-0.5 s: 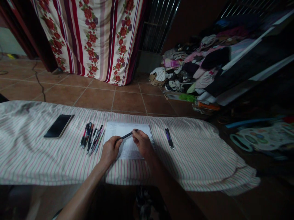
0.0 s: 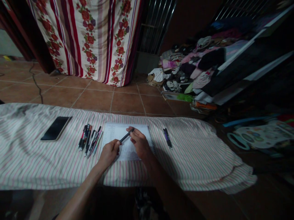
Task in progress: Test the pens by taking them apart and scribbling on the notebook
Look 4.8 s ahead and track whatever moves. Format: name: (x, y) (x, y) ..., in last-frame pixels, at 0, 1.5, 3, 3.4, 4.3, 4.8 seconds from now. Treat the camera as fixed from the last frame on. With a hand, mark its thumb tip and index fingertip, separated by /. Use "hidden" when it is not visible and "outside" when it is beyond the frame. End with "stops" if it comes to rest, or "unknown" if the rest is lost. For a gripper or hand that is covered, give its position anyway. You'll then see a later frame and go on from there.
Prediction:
black pen tip section: (130, 133) (129, 133) (134, 134) (136, 136) stops
right hand: (130, 132)/(129, 127) (129, 132)/(131, 130) (134, 134)/(135, 132) (136, 136)/(137, 134) (139, 135)/(141, 132) (139, 136)/(139, 133)

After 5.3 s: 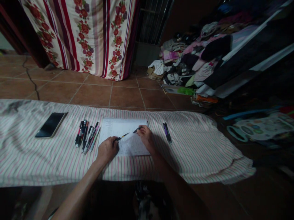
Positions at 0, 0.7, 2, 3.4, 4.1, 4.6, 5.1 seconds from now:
thin ink refill: (124, 136) (124, 135) (123, 136) (126, 135) (124, 135) (128, 129) (128, 129)
left hand: (116, 142)/(117, 139) (116, 142)/(117, 139) (113, 143)/(115, 139) (110, 145)/(112, 141) (111, 145)/(114, 141) (114, 145)/(117, 141) (116, 143)/(118, 140)
right hand: (137, 130)/(138, 127) (140, 132)/(139, 130) (123, 136)/(124, 139) (131, 134)/(132, 134) (129, 134)/(130, 136) (125, 140)/(127, 140) (129, 140)/(127, 140)

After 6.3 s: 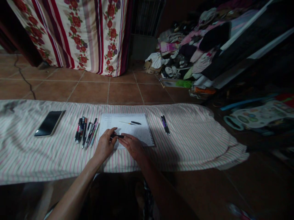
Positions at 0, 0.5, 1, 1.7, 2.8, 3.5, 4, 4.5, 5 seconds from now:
black pen barrel: (117, 136) (117, 135) (117, 136) (115, 136) (111, 138) (107, 130) (107, 136) (106, 136) (106, 138)
left hand: (116, 136)/(118, 129) (118, 135)/(119, 130) (119, 135)/(120, 128) (117, 137)/(116, 134) (114, 139)/(116, 137) (115, 135)/(115, 133) (112, 137)/(114, 136) (109, 137)/(112, 136) (107, 141)/(111, 138)
right hand: (126, 138)/(124, 136) (125, 139)/(123, 136) (125, 139)/(123, 136) (124, 136)/(123, 134) (117, 141)/(112, 137) (128, 131)/(125, 129) (131, 129)/(130, 127) (134, 129)/(134, 127) (133, 126)/(132, 123)

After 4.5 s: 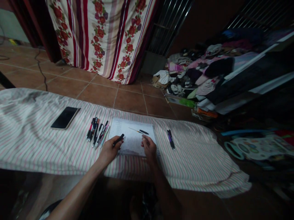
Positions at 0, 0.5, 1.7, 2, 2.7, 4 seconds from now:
black pen barrel: (119, 140) (118, 141) (120, 144) (122, 157) outside outside
thin ink refill: (136, 130) (136, 130) (147, 140) (162, 159) outside hidden
left hand: (123, 141)/(124, 140) (120, 144)/(123, 142) (122, 149)/(124, 145) (127, 164)/(127, 157) outside unknown
right hand: (144, 138)/(143, 136) (142, 135)/(140, 131) (151, 143)/(149, 141) (173, 164)/(165, 158) unknown

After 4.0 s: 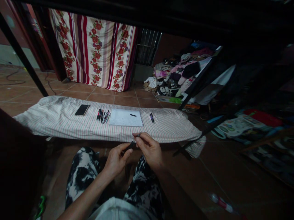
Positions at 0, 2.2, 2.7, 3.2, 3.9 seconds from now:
black pen barrel: (130, 147) (123, 144) (126, 146) (121, 144) (123, 150)
thin ink refill: (137, 138) (124, 134) (127, 137) (122, 135) (126, 144)
left hand: (131, 150)/(133, 144) (127, 148)/(126, 145) (130, 149)/(127, 146) (125, 148)/(125, 145) (126, 154)/(127, 147)

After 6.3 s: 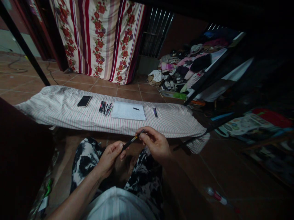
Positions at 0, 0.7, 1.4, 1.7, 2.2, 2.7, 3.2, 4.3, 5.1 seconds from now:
black pen barrel: (126, 145) (126, 148) (125, 147) (125, 147) (125, 147) (124, 150) (126, 151) (123, 157) (128, 147)
thin ink refill: (134, 139) (131, 142) (129, 142) (129, 143) (129, 142) (128, 145) (130, 146) hidden (131, 140)
left hand: (125, 144)/(129, 150) (124, 144)/(124, 157) (125, 147)/(127, 152) (124, 147)/(127, 151) (123, 147)/(127, 154) (123, 148)/(127, 156) (124, 149)/(128, 158) (124, 150)/(126, 165) (128, 147)/(131, 152)
right hand: (140, 134)/(136, 134) (135, 138)/(132, 137) (132, 139)/(129, 138) (131, 140)/(128, 139) (132, 140)/(129, 140) (130, 142)/(128, 142) (131, 143)/(129, 143) (132, 145)/(128, 146) (134, 140)/(130, 134)

